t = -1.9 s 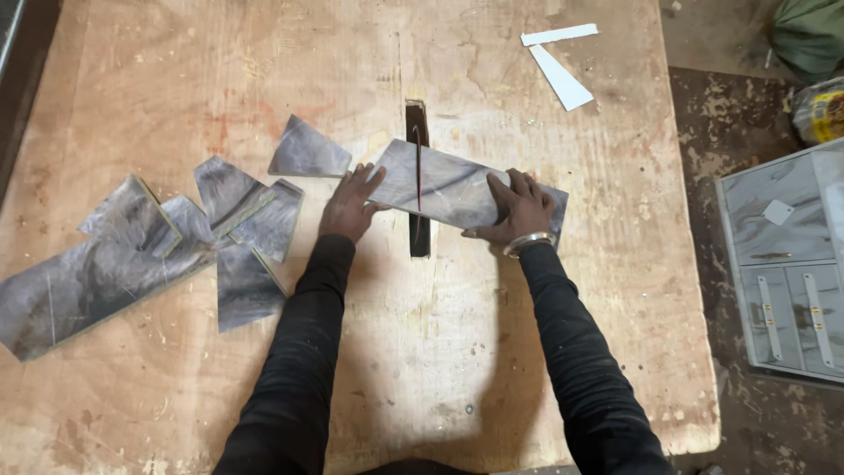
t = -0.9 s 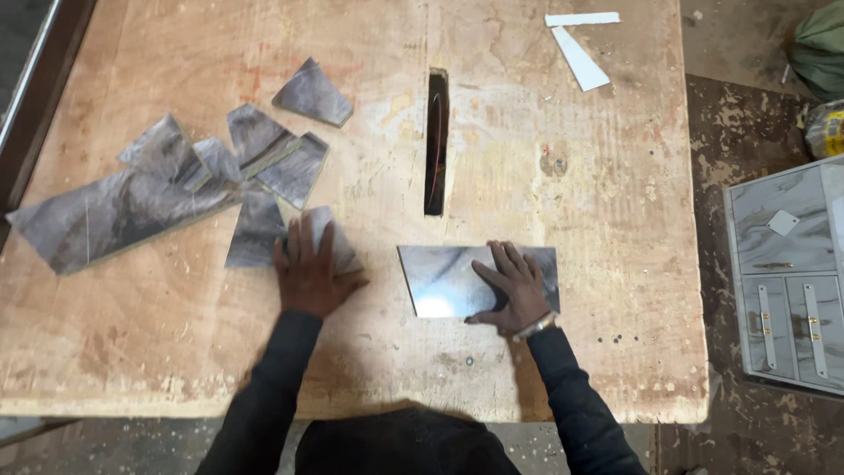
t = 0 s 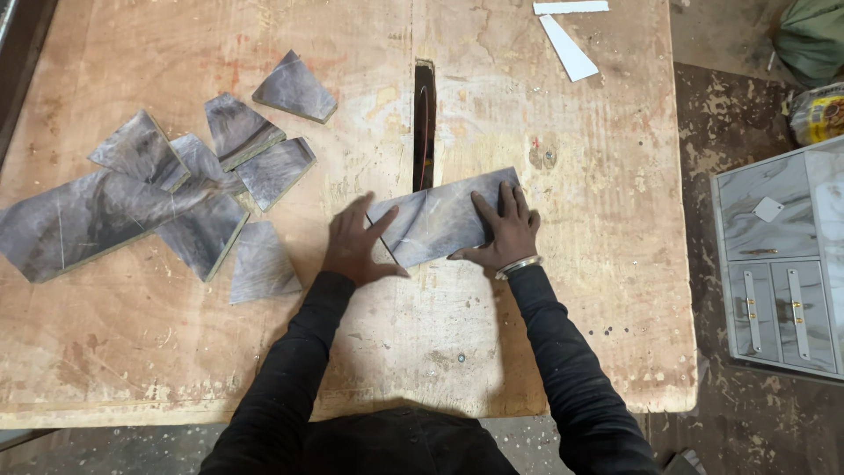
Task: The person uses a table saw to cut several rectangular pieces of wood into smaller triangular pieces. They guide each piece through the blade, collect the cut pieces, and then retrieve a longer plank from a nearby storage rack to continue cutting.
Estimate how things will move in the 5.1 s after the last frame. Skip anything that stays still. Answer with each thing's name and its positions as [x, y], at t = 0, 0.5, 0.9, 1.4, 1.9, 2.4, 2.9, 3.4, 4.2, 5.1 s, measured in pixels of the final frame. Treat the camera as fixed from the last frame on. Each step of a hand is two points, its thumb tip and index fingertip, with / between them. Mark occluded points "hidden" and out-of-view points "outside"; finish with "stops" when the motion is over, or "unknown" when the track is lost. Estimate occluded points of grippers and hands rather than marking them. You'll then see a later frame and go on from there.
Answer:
grey marbled board: [446, 218] [440, 197] [440, 193] [438, 181] [439, 164] [439, 144] [441, 126] [495, 142] [485, 240] [429, 208]
grey marbled trapezoid piece: hidden hidden hidden hidden hidden hidden hidden [372, 127] [360, 173] [253, 170]
left hand: [402, 274]/[392, 206] [397, 251]/[384, 185] [397, 247]/[384, 181] [396, 235]/[383, 169] [395, 218]/[384, 154] [396, 194]/[385, 131] [396, 171]/[387, 110] [393, 177]/[342, 128] [371, 198]/[347, 145] [394, 233]/[384, 188]
right hand: [452, 262]/[473, 196] [448, 246]/[471, 177] [449, 243]/[473, 174] [449, 230]/[473, 163] [448, 215]/[472, 147] [447, 194]/[473, 128] [447, 176]/[473, 112] [482, 180]/[515, 143] [480, 296]/[522, 248] [448, 265]/[456, 201]

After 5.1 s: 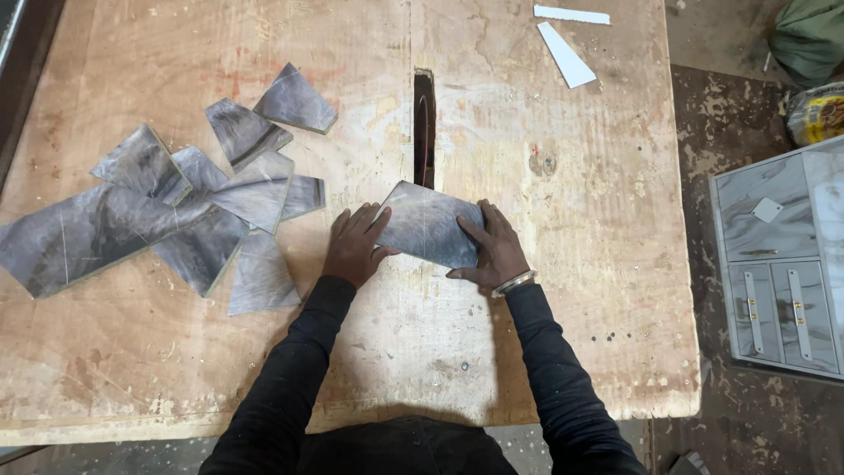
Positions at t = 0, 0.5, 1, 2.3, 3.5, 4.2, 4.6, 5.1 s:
grey marbled board: [433, 226] [432, 223] [431, 221] [430, 188] [467, 142] [446, 282] [416, 257] [409, 232]
grey marbled trapezoid piece: hidden hidden hidden hidden [393, 136] [230, 285] [134, 306] [134, 306]
left hand: [398, 251]/[388, 208] [397, 249]/[388, 207] [397, 246]/[388, 207] [398, 213]/[388, 173] [393, 161]/[383, 119] [265, 316]/[209, 294] [419, 304]/[405, 234] [412, 277]/[401, 212]
right hand: [453, 281]/[459, 218] [453, 278]/[462, 216] [453, 275]/[463, 213] [452, 242]/[462, 181] [455, 189]/[475, 132] [469, 323]/[467, 294] [442, 290]/[438, 267] [446, 262]/[444, 241]

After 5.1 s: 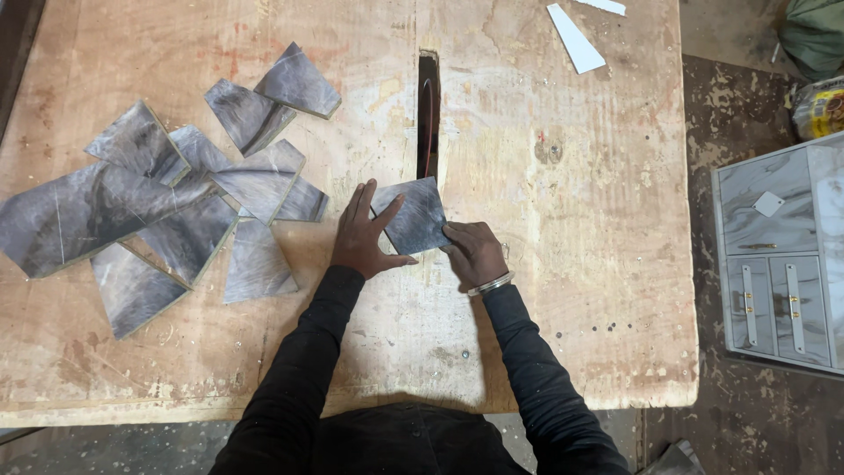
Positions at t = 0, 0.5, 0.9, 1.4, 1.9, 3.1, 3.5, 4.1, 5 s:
grey marbled board: [410, 216] [410, 208] [408, 203] [408, 197] [407, 188] [405, 164] [406, 152] [402, 128] [301, 223]
narrow grey marbled wedge: hidden hidden hidden hidden hidden hidden hidden [439, 128] [476, 107]
left hand: [412, 262]/[402, 196] [410, 256]/[401, 190] [409, 249]/[400, 184] [407, 243]/[400, 177] [407, 235]/[399, 168] [405, 210]/[400, 143] [408, 198]/[400, 131] [411, 173]/[400, 103] [332, 259]/[247, 207]
right hand: [447, 247]/[445, 227] [446, 240]/[445, 220] [448, 234]/[445, 215] [447, 226]/[446, 210] [447, 218]/[445, 202] [446, 192]/[445, 178] [445, 181]/[446, 167] [448, 157]/[448, 139] [446, 287]/[446, 278]

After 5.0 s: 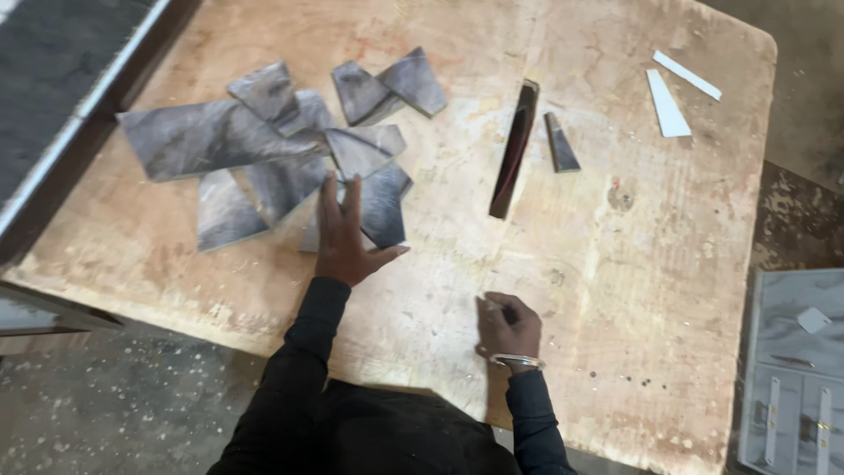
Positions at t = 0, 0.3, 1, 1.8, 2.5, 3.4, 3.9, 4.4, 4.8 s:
grey marbled board: [382, 205] [377, 203] [377, 203] [377, 203] [306, 172] [191, 203] stops
long grey marbled plank: [204, 137] [204, 137] [238, 136] [425, 276] [550, 330] [536, 268] [532, 235] [527, 228] [526, 226]
left hand: [401, 244]/[349, 175] [283, 188]/[219, 140] [208, 199]/[165, 113] [418, 371]/[369, 310] [362, 184]/[376, 157] [458, 291]/[470, 222] [455, 265]/[464, 199] stops
right hand: [489, 304]/[490, 296] [395, 270]/[402, 249] [364, 295]/[375, 267] [413, 337]/[435, 291] [574, 355]/[573, 328] [516, 315]/[522, 247] [519, 282]/[545, 206] [519, 276]/[543, 198] [520, 274]/[543, 197]

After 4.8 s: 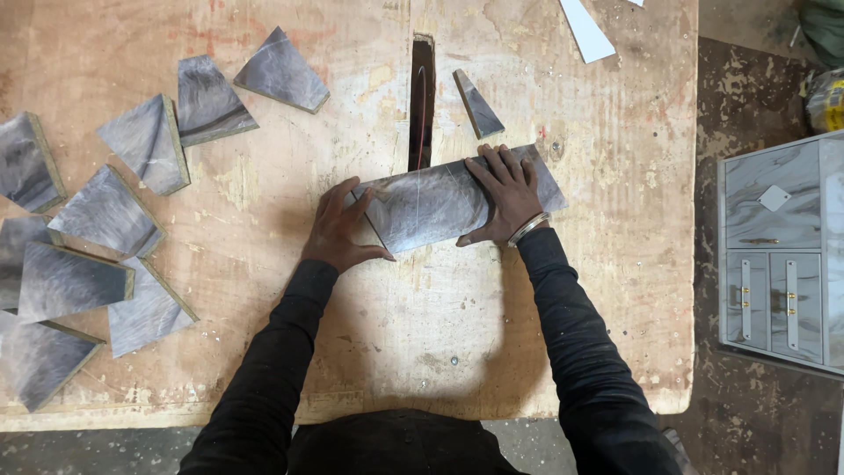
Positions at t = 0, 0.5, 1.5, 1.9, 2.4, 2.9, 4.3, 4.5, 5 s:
long grey marbled plank: [456, 201] [455, 198] [457, 186] [457, 176] [459, 161] [460, 147] [476, 257] [440, 250] [431, 220]
left hand: [389, 259]/[373, 192] [389, 256]/[372, 187] [389, 245]/[372, 175] [389, 237]/[374, 165] [390, 222]/[373, 150] [390, 208]/[375, 137] [291, 224]/[219, 187] [394, 283]/[377, 217] [396, 251]/[390, 195]
right hand: [462, 251]/[468, 162] [462, 247]/[469, 160] [461, 236]/[469, 148] [462, 228]/[470, 138] [463, 215]/[471, 123] [465, 201]/[472, 110] [447, 299]/[480, 226] [401, 286]/[445, 221] [441, 272]/[468, 204]

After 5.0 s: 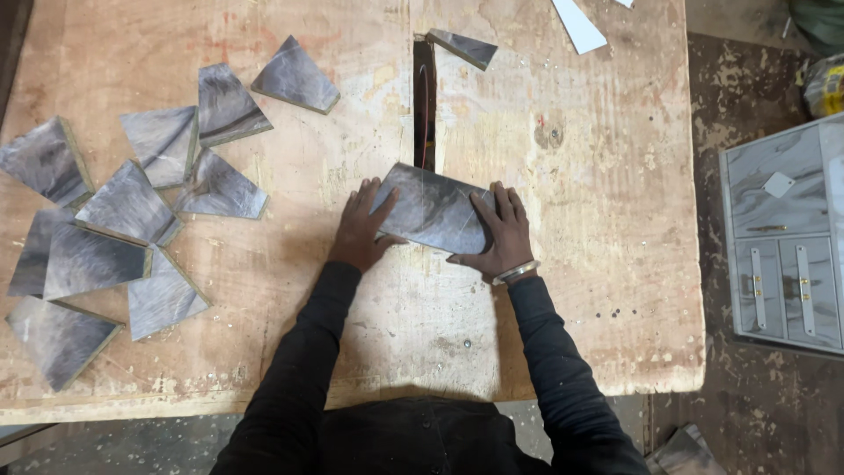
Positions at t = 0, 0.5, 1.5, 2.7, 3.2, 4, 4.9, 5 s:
long grey marbled plank: [438, 211] [438, 202] [437, 194] [436, 165] [437, 146] [488, 204] [424, 210] [421, 206]
grey marbled trapezoid piece: hidden hidden hidden hidden hidden [291, 157] [177, 176] [177, 176]
left hand: [405, 243]/[398, 188] [402, 234]/[399, 181] [401, 225]/[400, 175] [402, 196]/[401, 147] [402, 176]/[402, 123] [312, 198]/[286, 153] [401, 251]/[390, 189] [396, 247]/[387, 185]
right hand: [450, 262]/[474, 194] [452, 254]/[476, 187] [449, 249]/[476, 181] [449, 225]/[475, 153] [450, 205]/[476, 134] [476, 253]/[497, 202] [461, 243]/[458, 196] [456, 240]/[457, 195]

